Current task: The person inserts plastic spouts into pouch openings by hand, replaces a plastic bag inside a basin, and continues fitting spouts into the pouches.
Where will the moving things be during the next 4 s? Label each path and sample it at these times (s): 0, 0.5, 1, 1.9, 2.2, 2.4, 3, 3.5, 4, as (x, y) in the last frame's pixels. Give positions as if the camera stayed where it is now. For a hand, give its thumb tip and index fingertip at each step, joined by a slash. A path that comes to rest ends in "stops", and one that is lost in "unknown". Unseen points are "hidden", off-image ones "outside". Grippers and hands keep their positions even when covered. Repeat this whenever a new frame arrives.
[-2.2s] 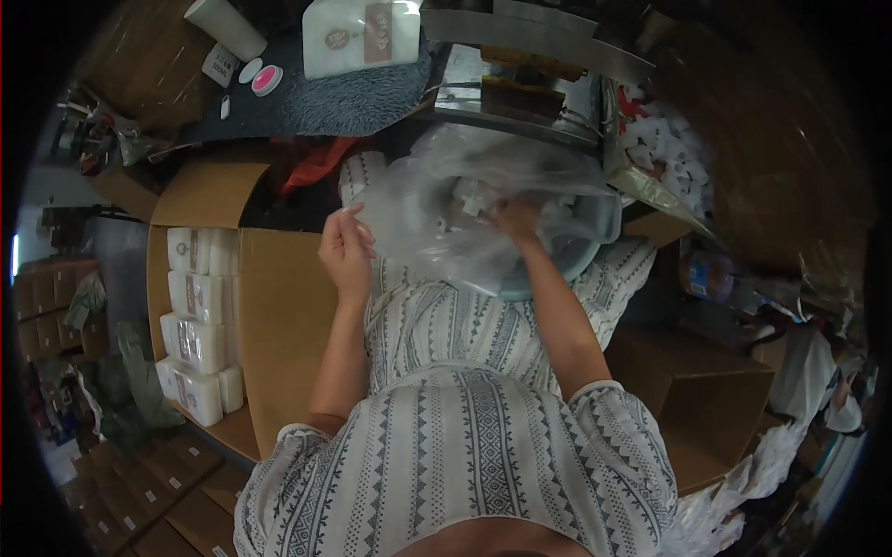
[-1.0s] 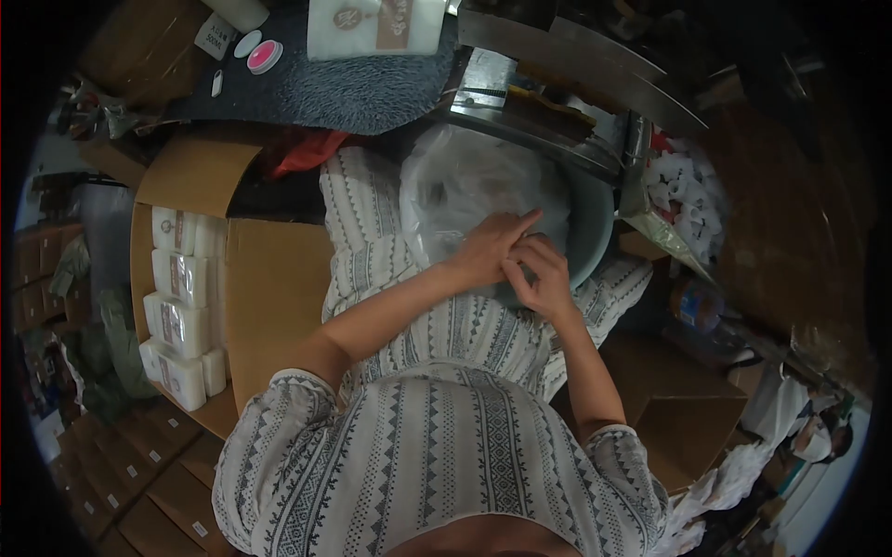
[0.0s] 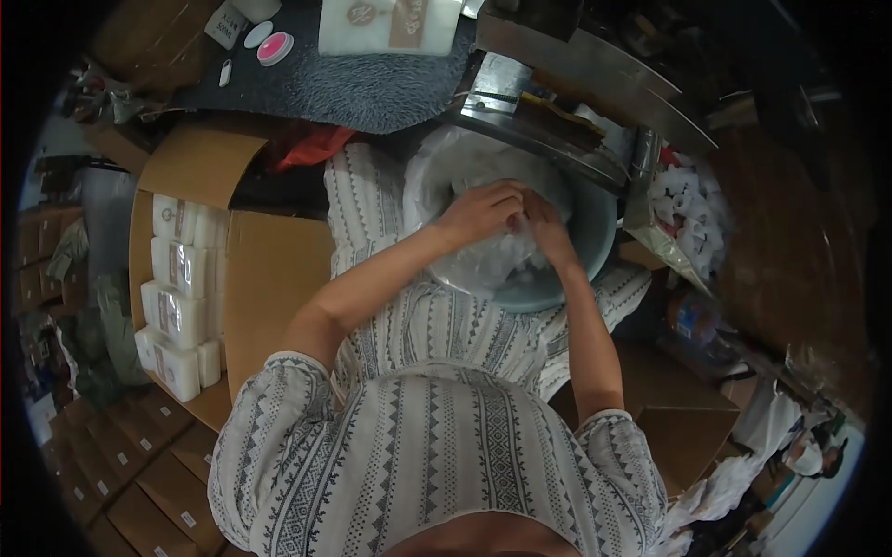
clear plastic bag filled with pouches: (502, 230) (507, 225) (505, 235) (499, 238) (504, 241) (506, 239) (513, 248) (609, 458) (609, 556)
left hand: (513, 221)/(521, 214) (475, 215)/(480, 205) (528, 225)/(528, 215) (519, 208)/(519, 206) (518, 217)/(526, 214) (509, 205)/(511, 197) (467, 237)/(470, 231) (406, 167)/(428, 175) (400, 169)/(408, 171)
right hand: (519, 200)/(511, 199) (566, 200)/(560, 204) (535, 200)/(531, 197) (527, 205)/(529, 204) (526, 193)/(518, 197) (521, 194)/(508, 202) (489, 269)/(506, 261) (658, 487)/(650, 471) (636, 549)/outside

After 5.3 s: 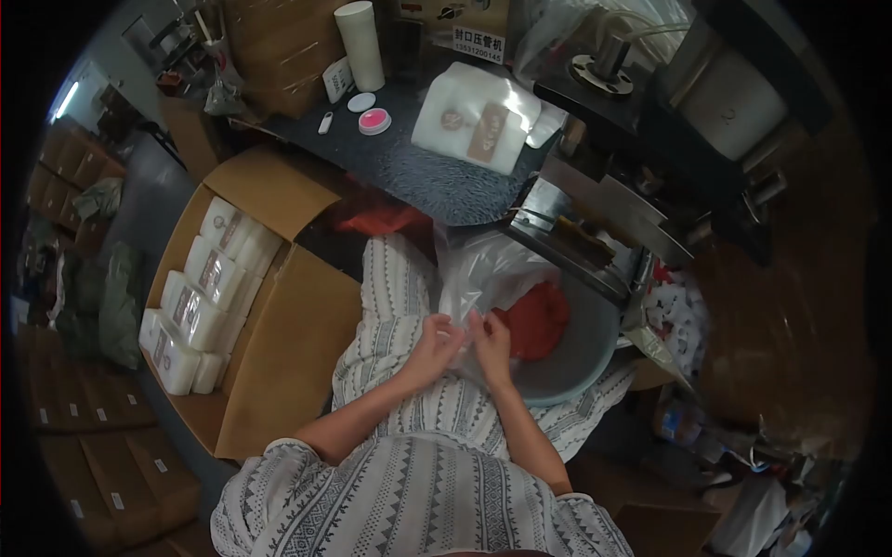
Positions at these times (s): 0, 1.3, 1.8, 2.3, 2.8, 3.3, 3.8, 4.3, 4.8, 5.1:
clear plastic liner bag: (481, 281) (495, 305) (516, 320) (486, 314) (485, 335) (503, 329) (515, 329) (529, 319) (524, 326) (529, 329)
left hand: (460, 335)/(454, 327) (474, 321)/(481, 330) (462, 256)/(470, 271) (401, 239)/(393, 223) (430, 373)/(442, 362) (459, 366)/(475, 344) (459, 360)/(467, 348) (473, 266)/(466, 249) (479, 271)/(487, 230) (484, 261)/(494, 231)
right hand: (469, 314)/(470, 326) (500, 346)/(509, 347) (511, 359)/(516, 341) (537, 342)/(539, 323) (510, 432)/(512, 416) (510, 405)/(523, 384) (551, 381)/(563, 363) (618, 346)/(620, 340) (611, 301)/(618, 290) (627, 311)/(632, 296)

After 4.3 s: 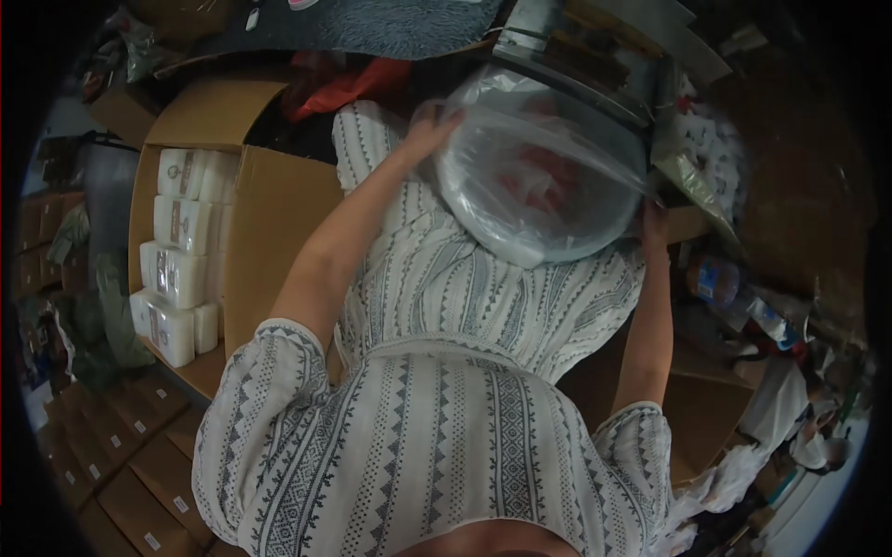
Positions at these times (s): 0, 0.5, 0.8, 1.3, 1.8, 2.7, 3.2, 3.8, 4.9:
clear plastic liner bag: (532, 174) (527, 170) (531, 158) (530, 182) (520, 160) (521, 116) (580, 87) stops
pale blue plastic basin: (541, 170) (532, 176) (536, 173) (536, 195) (528, 166) (528, 135) (544, 148) stops
clear pouch with yellow label: hidden hidden hidden hidden hidden hidden hidden (425, 1) (567, 135)
left hand: (457, 120)/(445, 106) (464, 124)/(464, 79) (467, 110)/(473, 77) (505, 101)/(507, 75) (486, 90)/(486, 67) outside (444, 38)/outside (420, 63)/(429, 49) (578, 83)/(574, 94)
right hand: (638, 199)/(639, 193) (622, 151)/(628, 138) (643, 158)/(646, 144) (627, 168)/(636, 157) (515, 197)/(511, 173) (543, 191)/(546, 170) (723, 191)/(726, 189) (724, 155)/(723, 154) (672, 115)/(672, 98)

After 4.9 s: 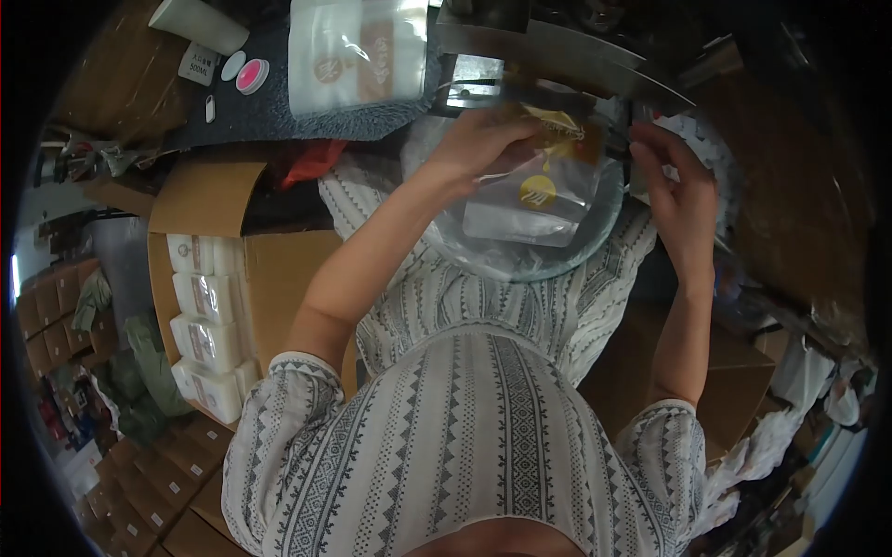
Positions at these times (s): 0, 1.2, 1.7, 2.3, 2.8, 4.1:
clear pouch with yellow label: (537, 178) (507, 199) hidden hidden hidden hidden
clear pouch with yellow label: hidden (361, 87) (512, 184) (531, 172) (531, 172) hidden
clear pouch with yellow label: hidden hidden hidden hidden (440, 161) (534, 178)
white plastic spout: hidden (687, 143) (564, 150) (558, 120) (551, 91) hidden
white plastic spout: hidden hidden hidden hidden (527, 136) (552, 97)
left hand: (538, 127)/(537, 133) (374, 149)/(372, 135) (504, 187)/(505, 177) (408, 108)/(389, 83) (424, 167)/(422, 158) (433, 176)/(434, 164)
right hand: (638, 151)/(638, 127) (676, 159)/(674, 145) (580, 155)/(571, 130) (665, 157)/(663, 140) (535, 149)/(532, 116) (567, 155)/(557, 133)

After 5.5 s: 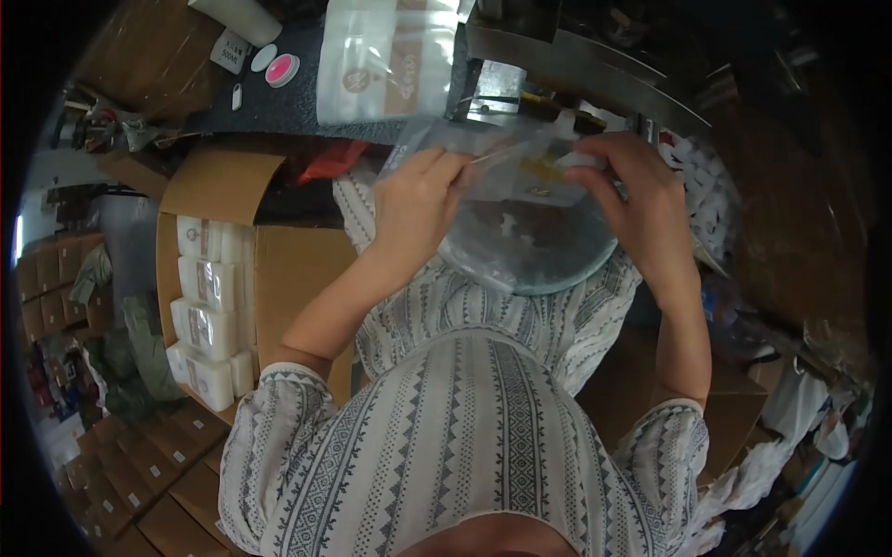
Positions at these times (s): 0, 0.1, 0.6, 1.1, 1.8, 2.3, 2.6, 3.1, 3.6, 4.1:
clear pouch with yellow label: (471, 156) (487, 172) (544, 191) (544, 178) hidden hidden hidden hidden hidden hidden
clear pouch with yellow label: hidden hidden hidden (388, 87) (520, 189) (547, 180) (547, 180) hidden hidden hidden
clear pouch with yellow label: hidden hidden hidden hidden hidden hidden (383, 89) (501, 182) (543, 192) (545, 185)
white plastic spout: hidden hidden hidden hidden hidden hidden (675, 167) (561, 179) hidden hidden
left hand: (463, 172)/(462, 165) (479, 183)/(479, 177) (545, 131)/(548, 146) (418, 140)/(410, 114) (509, 196)/(507, 192) (485, 109)/(474, 98) (406, 147)/(399, 127) (503, 198)/(504, 190) (527, 128)/(519, 131) (410, 142)/(408, 123)
right hand: (579, 172)/(592, 149) (571, 178)/(582, 153) (650, 158)/(654, 147) (667, 170)/(666, 156) (575, 182)/(575, 147) (674, 189)/(675, 176) (673, 182)/(676, 168) (560, 188)/(563, 153) (676, 187)/(686, 176) (675, 199)/(678, 183)

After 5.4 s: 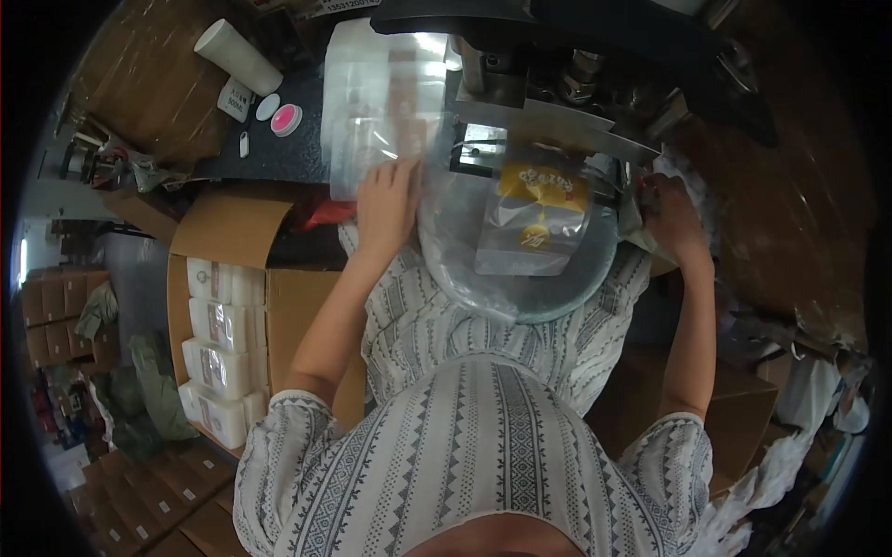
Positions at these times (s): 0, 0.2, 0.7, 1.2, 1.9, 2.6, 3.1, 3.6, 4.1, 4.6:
clear pouch with yellow label: (381, 136) (388, 176) (506, 222) (525, 222) (525, 222) hidden hidden hidden hidden hidden
clear pouch with yellow label: hidden hidden hidden hidden (477, 206) (531, 213) (531, 213) hidden hidden hidden
clear pouch with yellow label: hidden hidden hidden hidden hidden hidden (387, 122) (406, 182) (528, 238) (533, 209)
white plastic spout: hidden (645, 194) (553, 201) (546, 186) (536, 164) hidden hidden hidden hidden hidden
white plastic spout: hidden hidden hidden hidden (540, 194) (539, 183) (539, 175) hidden hidden hidden
white plastic spout: hidden hidden hidden hidden hidden hidden hidden (638, 188) (554, 164) hidden
left hand: (417, 177)/(407, 159) (400, 194)/(398, 185) (505, 233)/(502, 228) (495, 163)/(486, 157) (487, 226)/(485, 219) (406, 90)/(393, 77) (436, 169)/(414, 136) (423, 194)/(421, 191) (526, 211)/(522, 215) (425, 149)/(403, 130)
right hand: (652, 194)/(653, 178) (648, 208)/(650, 193) (564, 215)/(566, 204) (655, 200)/(651, 188) (530, 209)/(530, 183) (699, 239)/(706, 236) (664, 220)/(672, 217) (651, 197)/(648, 184) (585, 194)/(582, 174) (651, 202)/(654, 187)

